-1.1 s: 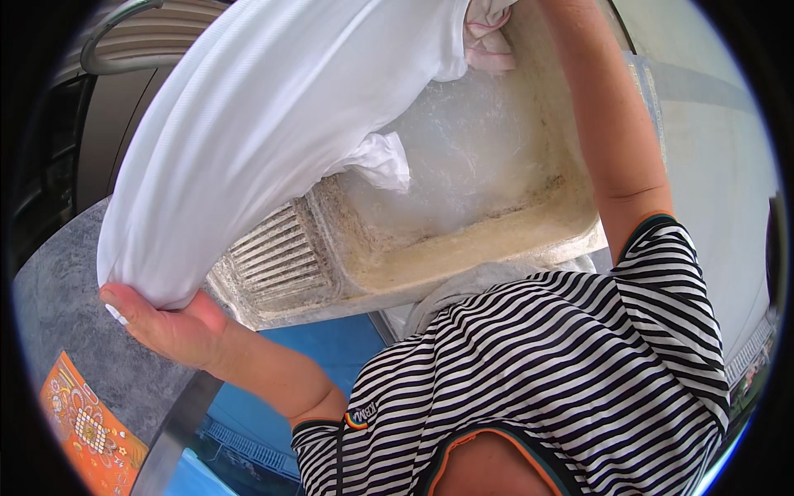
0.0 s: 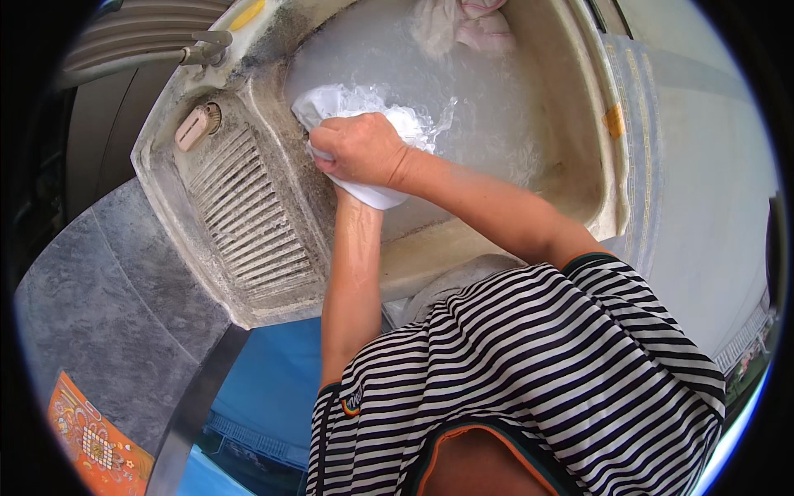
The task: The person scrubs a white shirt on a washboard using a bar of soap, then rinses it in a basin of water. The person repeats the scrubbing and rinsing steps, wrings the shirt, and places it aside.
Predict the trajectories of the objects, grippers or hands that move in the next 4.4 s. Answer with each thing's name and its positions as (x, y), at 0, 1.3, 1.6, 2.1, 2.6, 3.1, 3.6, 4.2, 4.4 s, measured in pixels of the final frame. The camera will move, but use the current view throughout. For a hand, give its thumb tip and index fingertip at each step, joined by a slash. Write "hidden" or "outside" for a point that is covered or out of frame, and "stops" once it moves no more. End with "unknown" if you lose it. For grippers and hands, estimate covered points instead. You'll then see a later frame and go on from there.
white shirt: (366, 130) (403, 142) (389, 145) (231, 252) (243, 215) (248, 203) (253, 187) (254, 211) (248, 185)
left hand: (348, 124)/(359, 120) (363, 183)/(356, 181) (348, 178)/(344, 179) (237, 219)/(247, 189) (204, 187)/(205, 184) (237, 211)/(253, 208) (224, 151)/(233, 143) (229, 175)/(241, 175) (219, 147)/(229, 143)
right hand: (318, 161)/(326, 146) (445, 152)/(422, 100) (396, 161)/(393, 145) (267, 325)/(246, 322) (266, 176)/(270, 138) (253, 223)/(260, 205) (228, 165)/(244, 136) (239, 179)/(250, 169) (222, 149)/(242, 130)

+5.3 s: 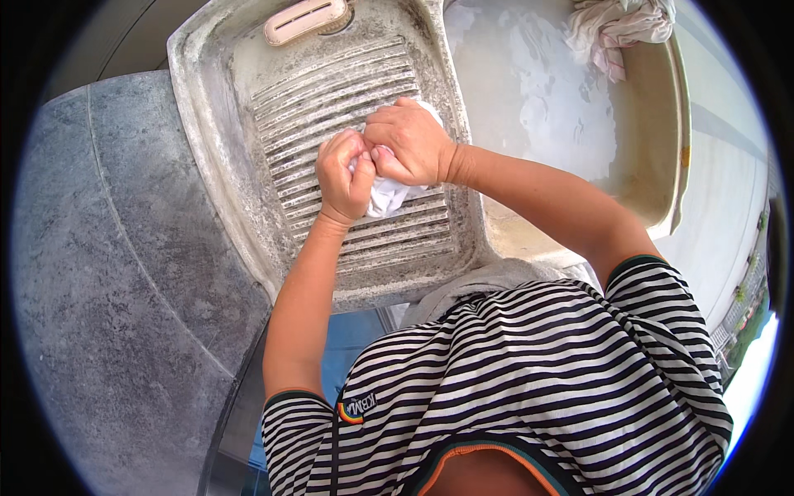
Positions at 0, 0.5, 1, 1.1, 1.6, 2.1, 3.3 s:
white shirt: (387, 180) (329, 215) stops
pale pink and white cloth bundle: (618, 27) (618, 27) (618, 27) (618, 27) (639, 11) (628, 7) (513, 116)
left hand: (367, 152)/(364, 158) (335, 245)/(320, 239) (427, 208)/(412, 190) (428, 209)/(412, 191) (430, 208)/(415, 191) (424, 210)/(409, 193) (435, 202)/(420, 187)
right hand: (373, 157)/(380, 148) (506, 93)/(501, 83) (531, 110)/(525, 109) (533, 97)/(528, 95) outside outside (514, 86)/(442, 34)

